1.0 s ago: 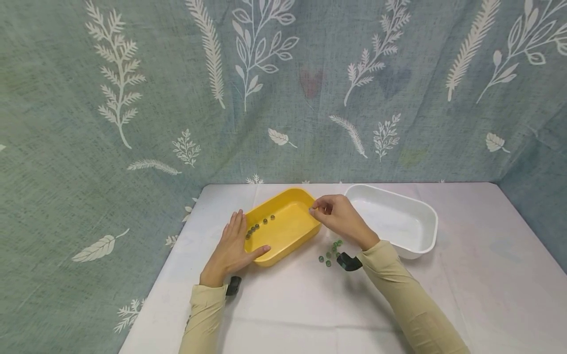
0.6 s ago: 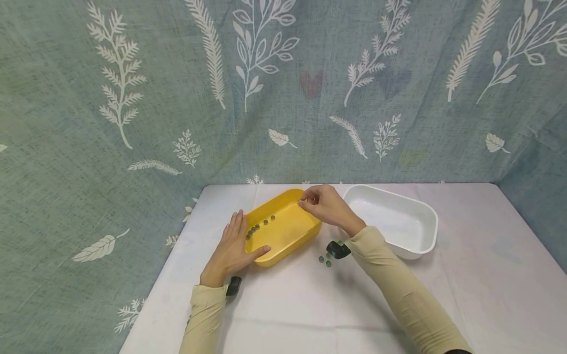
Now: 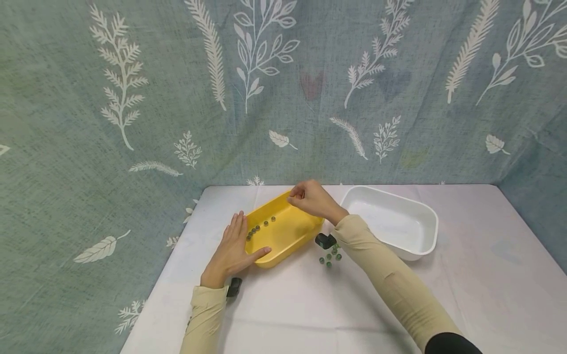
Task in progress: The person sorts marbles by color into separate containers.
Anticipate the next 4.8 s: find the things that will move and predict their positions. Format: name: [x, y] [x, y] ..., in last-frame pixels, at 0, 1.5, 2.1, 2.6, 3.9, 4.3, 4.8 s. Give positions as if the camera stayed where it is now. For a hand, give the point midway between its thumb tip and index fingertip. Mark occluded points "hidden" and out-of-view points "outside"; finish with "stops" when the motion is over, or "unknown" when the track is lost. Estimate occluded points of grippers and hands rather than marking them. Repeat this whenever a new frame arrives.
dark glass marble: [289, 200] [281, 209] [286, 212] stops
right hand: [279, 200] [271, 208] [271, 209] [275, 206] [349, 198] [379, 197] [408, 198]

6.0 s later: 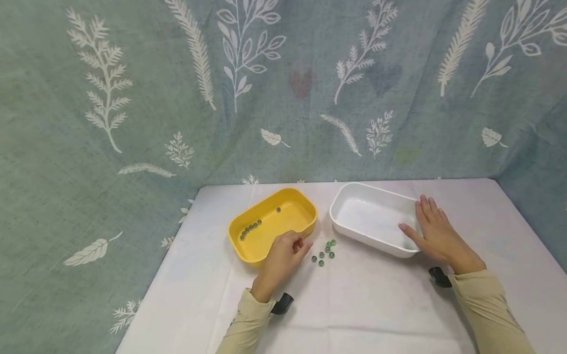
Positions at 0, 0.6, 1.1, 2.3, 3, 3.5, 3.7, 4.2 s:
green glass marble: [314, 259] [314, 259] [315, 258] [321, 240] [327, 215] [338, 207] [342, 206] [348, 205]
left hand: [301, 243] [304, 256] [305, 258] [311, 241] [317, 218] [327, 208] [331, 207] [337, 205]

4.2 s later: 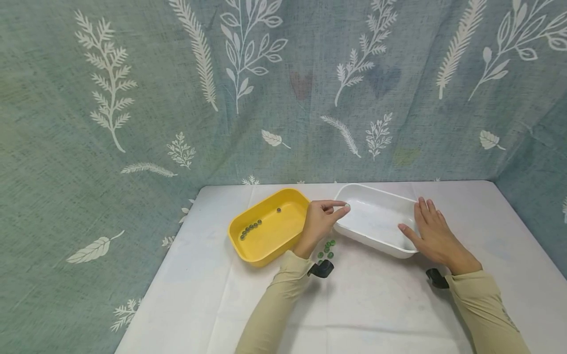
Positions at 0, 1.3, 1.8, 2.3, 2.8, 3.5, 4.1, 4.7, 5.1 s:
green glass marble: [347, 206] [351, 201] [352, 201] [345, 220] [345, 220] [345, 220] [345, 220] hidden hidden
left hand: [337, 206] [341, 201] [340, 201] [339, 201] [330, 210] [313, 240] [309, 256] [311, 261] [313, 262]

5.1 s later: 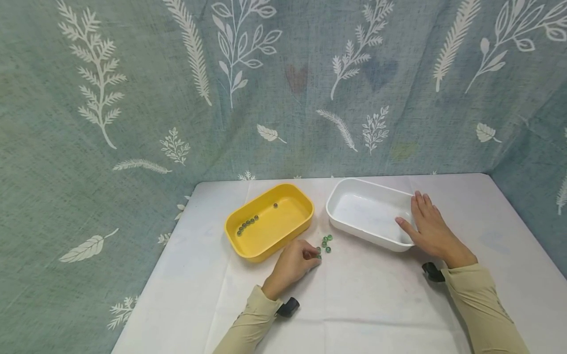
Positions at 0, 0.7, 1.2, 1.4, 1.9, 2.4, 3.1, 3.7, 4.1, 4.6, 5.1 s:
green glass marble: [319, 257] [319, 256] [321, 253] [322, 249] [325, 238] [330, 229] [333, 218] [341, 206] [342, 202] [344, 198] [343, 197]
left hand: [310, 257] [309, 256] [311, 253] [312, 250] [316, 239] [319, 231] [322, 219] [328, 208] [329, 203] [331, 198] [330, 197]

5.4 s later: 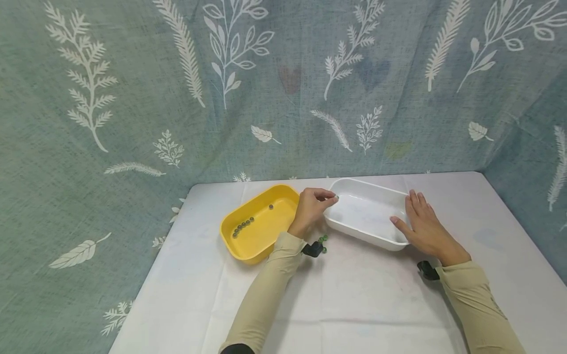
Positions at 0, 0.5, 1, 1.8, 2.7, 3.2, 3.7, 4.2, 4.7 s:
green glass marble: [337, 198] [338, 196] [353, 221] [353, 221] hidden hidden hidden hidden hidden
left hand: [325, 197] [326, 197] [325, 196] [317, 212] [307, 242] [304, 246] stops

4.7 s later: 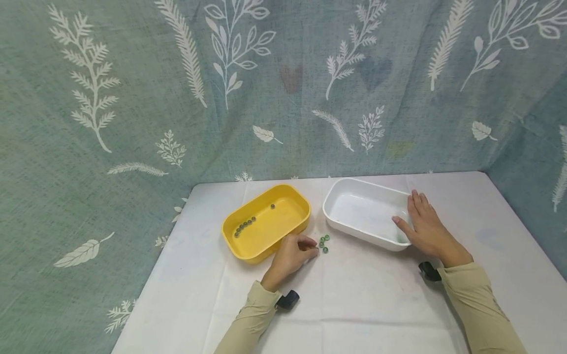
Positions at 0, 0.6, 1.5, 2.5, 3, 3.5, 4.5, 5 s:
green glass marble: [317, 248] [320, 239] [323, 224] [331, 206] [338, 201] [343, 197] [342, 198] [344, 219]
left hand: [307, 248] [311, 240] [313, 224] [320, 208] [327, 202] [332, 198] stops

